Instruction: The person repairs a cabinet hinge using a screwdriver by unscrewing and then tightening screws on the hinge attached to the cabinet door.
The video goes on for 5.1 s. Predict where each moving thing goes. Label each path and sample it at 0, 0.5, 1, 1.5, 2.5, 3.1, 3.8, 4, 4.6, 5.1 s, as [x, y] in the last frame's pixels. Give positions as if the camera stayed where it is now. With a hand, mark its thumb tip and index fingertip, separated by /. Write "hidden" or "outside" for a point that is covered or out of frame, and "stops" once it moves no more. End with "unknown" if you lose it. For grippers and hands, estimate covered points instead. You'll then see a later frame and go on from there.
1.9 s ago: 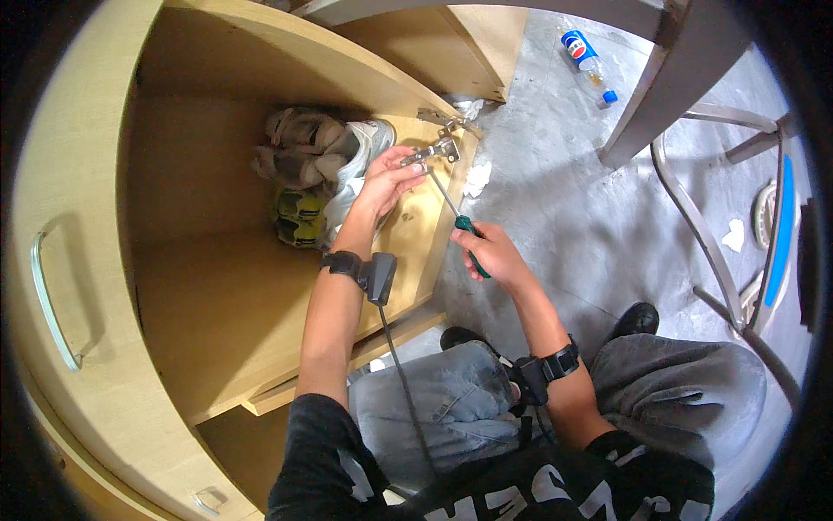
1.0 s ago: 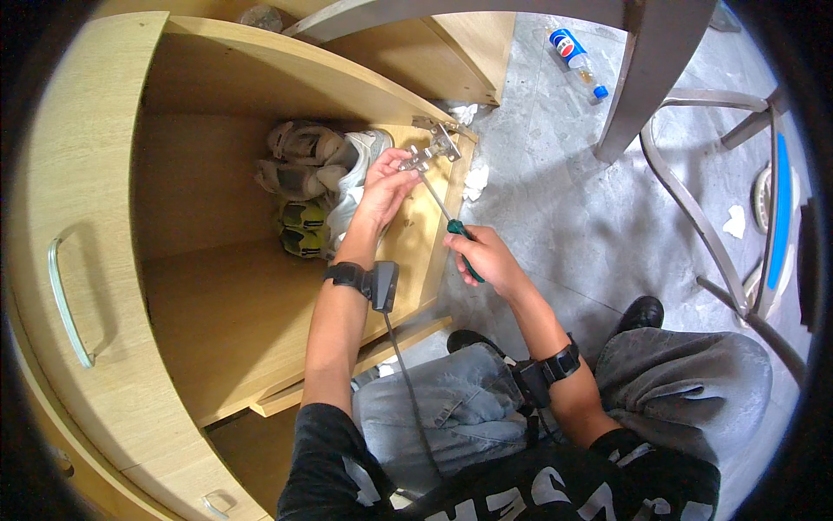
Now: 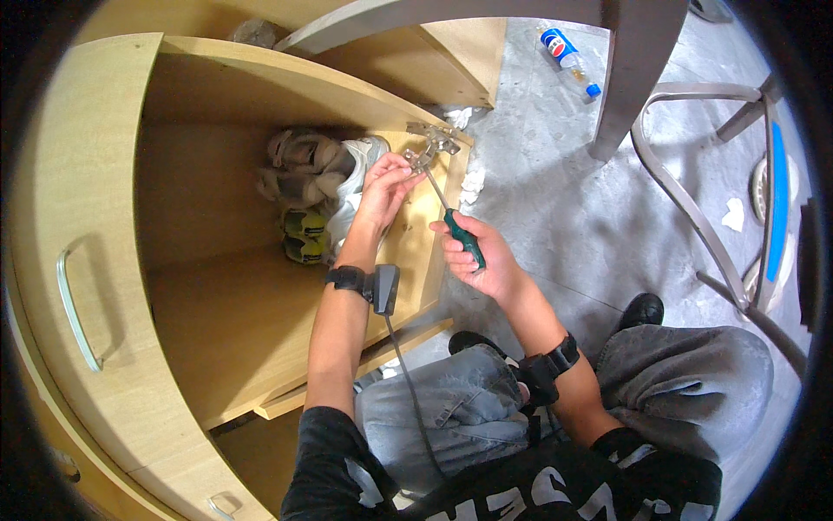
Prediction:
green-handled screwdriver: [450, 216] [431, 214] [347, 200] [298, 184] [289, 181] [290, 179] [285, 183] [289, 181] [268, 183] [242, 193]
metal cabinet hinge: [431, 150] [424, 146] [321, 128] [264, 99] [271, 90] [272, 92] [271, 95] [279, 92] stops
left hand: [408, 169]/[404, 166] [398, 152]/[392, 144] [272, 139]/[276, 131] [221, 122]/[232, 110] [229, 92]/[243, 86] [232, 94]/[241, 88] [232, 96]/[242, 90] [236, 94]/[244, 90] [232, 175]/[233, 166] [232, 270]/[253, 256]
right hand: [458, 215]/[438, 228] [435, 213]/[422, 229] [351, 204]/[337, 210] [302, 191]/[288, 197] [290, 184]/[274, 195] [290, 182]/[276, 192] [288, 186]/[272, 197] [292, 184]/[275, 194] [265, 188]/[249, 203] [235, 189]/[226, 212]

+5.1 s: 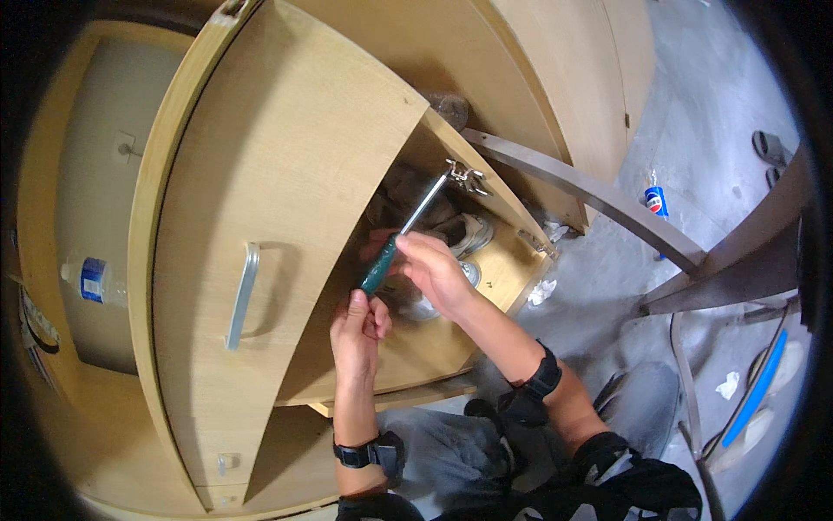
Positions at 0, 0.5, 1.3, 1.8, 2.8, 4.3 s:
green-handled screwdriver: [398, 237] [402, 237] [404, 232] [396, 231] [404, 237] [433, 231]
metal cabinet hinge: [465, 177] [465, 177] [465, 177] [465, 177] [465, 177] [497, 161]
left hand: [360, 291]/[379, 287] [362, 288]/[383, 279] [362, 291]/[381, 280] [359, 288]/[367, 276] [405, 275]/[386, 238] [450, 139]/[481, 162]
right hand: [401, 237]/[378, 244] [387, 240]/[387, 225] [384, 241]/[388, 225] [383, 248]/[384, 238] [398, 247]/[395, 229] [407, 263]/[412, 248]

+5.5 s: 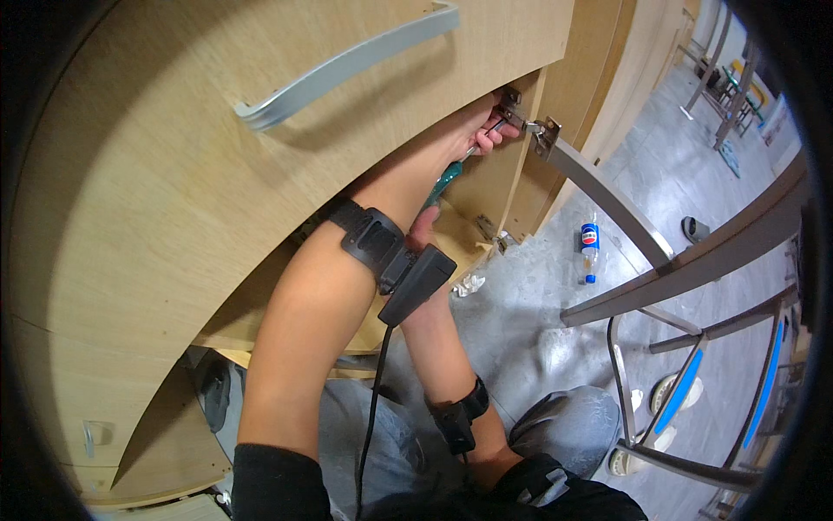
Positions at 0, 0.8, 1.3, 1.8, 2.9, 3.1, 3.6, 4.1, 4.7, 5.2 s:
green-handled screwdriver: [457, 167] [461, 167] [455, 172] [458, 166] [463, 172] [458, 170] [463, 169] [442, 223] [493, 274] [490, 269]
metal cabinet hinge: [527, 125] [527, 123] [520, 127] [528, 121] [533, 119] [534, 114] [530, 139] [639, 300] stops
left hand: [508, 93]/[508, 118] [499, 91]/[511, 115] [498, 94]/[502, 117] [503, 90]/[510, 113] [504, 91]/[513, 116] [499, 89]/[507, 112] [497, 89]/[506, 116] [421, 211]/[423, 221] [423, 261]/[421, 257] [456, 193]/[460, 197]
right hand: [436, 208]/[389, 193] [439, 223]/[418, 215] [436, 224]/[412, 219] [434, 216]/[415, 213] [463, 171]/[428, 175] [467, 174]/[427, 184] [481, 176]/[438, 195] [452, 231]/[418, 251] [495, 277]/[482, 300] [498, 276]/[481, 281]

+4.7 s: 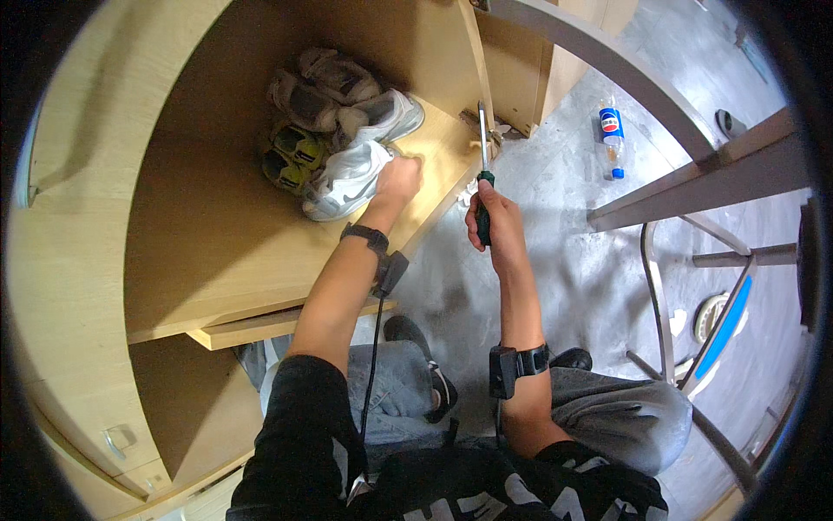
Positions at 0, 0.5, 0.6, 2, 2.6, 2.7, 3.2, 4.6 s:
green-handled screwdriver: [485, 176] [473, 171] [481, 165] [587, 144] [437, 176] [431, 186] [451, 196] [405, 154]
left hand: [417, 173]/[415, 169] [415, 88]/[423, 92] [408, 79]/[417, 88] [484, 69]/[483, 79] [460, 28]/[491, 35] [435, 22]/[472, 25] [503, 53]/[529, 52] [365, 124]/[406, 100]
right hand: [487, 179]/[477, 209] [483, 178]/[465, 187] [491, 172]/[472, 181] [595, 165]/[580, 147] [433, 200]/[428, 204] [429, 204]/[414, 207] [442, 199]/[395, 228] [397, 150]/[365, 165]

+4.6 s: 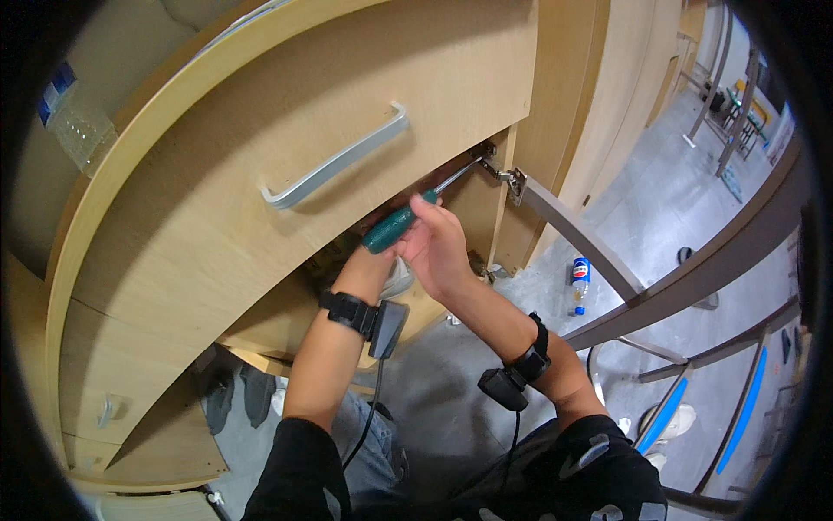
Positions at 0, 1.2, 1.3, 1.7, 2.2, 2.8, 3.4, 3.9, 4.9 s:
green-handled screwdriver: [428, 198] [420, 196] stops
left hand: [398, 183]/[426, 176] [371, 224]/[377, 220] [382, 231]/[369, 209] [378, 224]/[379, 218] [362, 216]/[377, 225] [378, 224]/[371, 204] [373, 225]/[359, 198] [367, 226]/[367, 201] [373, 215]/[381, 203]
right hand: [425, 193]/[401, 199] [430, 187]/[422, 174] [423, 189]/[412, 179] [433, 187]/[421, 174] [431, 185]/[423, 175] [428, 179]/[418, 175] [419, 180]/[409, 182] [419, 178]/[409, 176] [424, 186]/[412, 185]

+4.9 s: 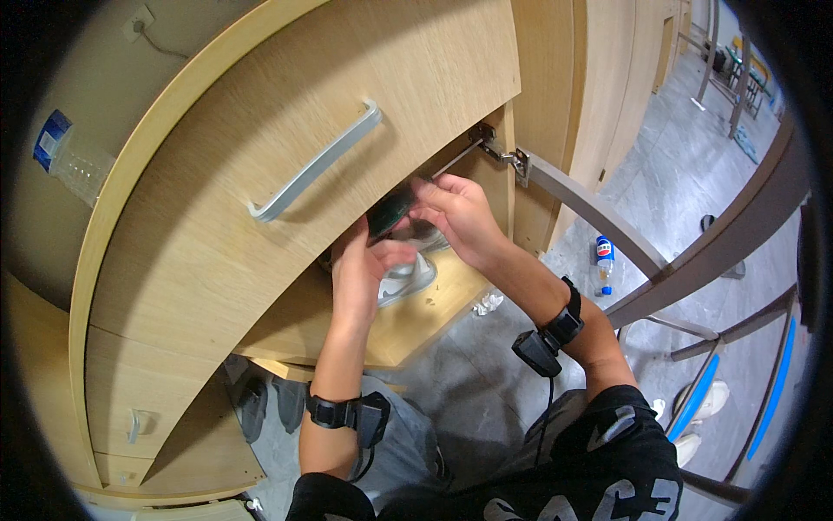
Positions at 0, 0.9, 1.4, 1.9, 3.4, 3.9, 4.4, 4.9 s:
green-handled screwdriver: [418, 186] [430, 180] [425, 179] [428, 179] [462, 318] [451, 296] [432, 287] [438, 281]
left hand: [374, 215]/[383, 202] [394, 193]/[402, 191] [393, 189]/[402, 187] [407, 185]/[405, 190] [412, 247]/[406, 257] [411, 262]/[413, 286] [389, 232]/[412, 235] [390, 228]/[405, 225]
right hand: [423, 179]/[411, 180] [468, 182]/[450, 189] [463, 185]/[451, 193] [445, 186]/[436, 196] [458, 321]/[476, 324] [446, 302]/[461, 304] [428, 294]/[442, 293] [435, 288]/[450, 284]

